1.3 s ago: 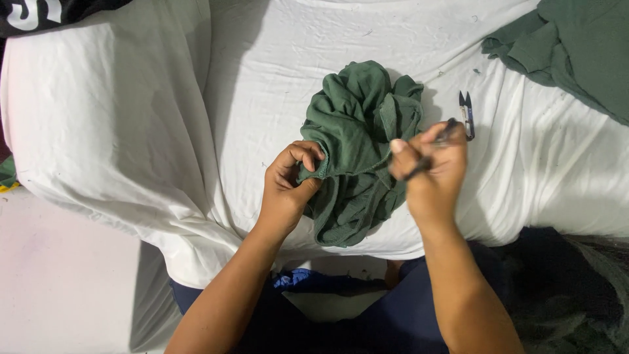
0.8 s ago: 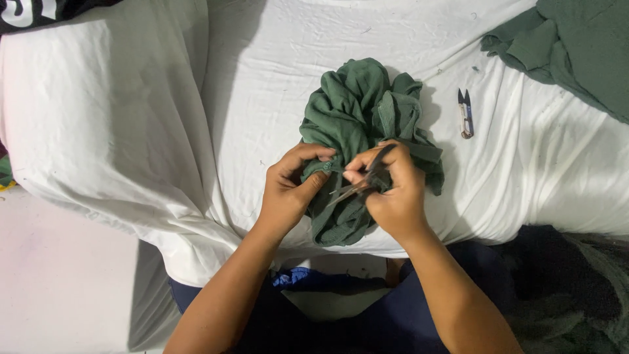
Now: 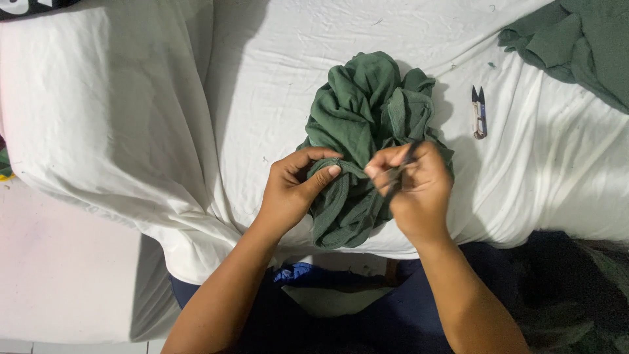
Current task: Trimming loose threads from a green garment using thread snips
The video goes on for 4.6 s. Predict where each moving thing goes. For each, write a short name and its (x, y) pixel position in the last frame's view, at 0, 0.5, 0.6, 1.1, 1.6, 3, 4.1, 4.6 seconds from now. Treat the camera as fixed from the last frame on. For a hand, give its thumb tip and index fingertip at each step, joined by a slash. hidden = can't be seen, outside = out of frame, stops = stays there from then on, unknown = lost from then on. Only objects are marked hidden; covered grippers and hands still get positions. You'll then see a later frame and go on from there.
black-handled scissors: (399, 172) (415, 157) (404, 153) (351, 178) (387, 152) (427, 146) (381, 175) (413, 162)
left hand: (339, 168)/(340, 153) (330, 161)/(330, 153) (328, 160)/(328, 155) (321, 153)/(320, 148) (337, 167)/(328, 157) (341, 168)/(341, 159) (336, 174)/(332, 166) (346, 185)/(344, 163)
right hand: (365, 168)/(393, 164) (375, 168)/(426, 112) (375, 168)/(418, 114) (344, 190)/(377, 183) (356, 165)/(376, 155) (384, 155)/(406, 142) (350, 199)/(382, 166) (381, 159)/(408, 150)

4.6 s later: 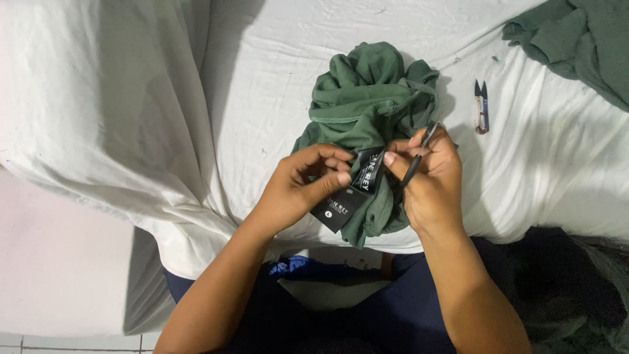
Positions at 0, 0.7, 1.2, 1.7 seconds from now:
black-handled scissors: (419, 155) (391, 173) (419, 155) (425, 145)
left hand: (351, 178)/(349, 155) (315, 163)/(320, 156) (345, 176)/(338, 145) (343, 161)/(342, 150)
right hand: (386, 151)/(414, 143) (359, 186)/(394, 151) (383, 156)/(416, 142) (388, 144)/(419, 135)

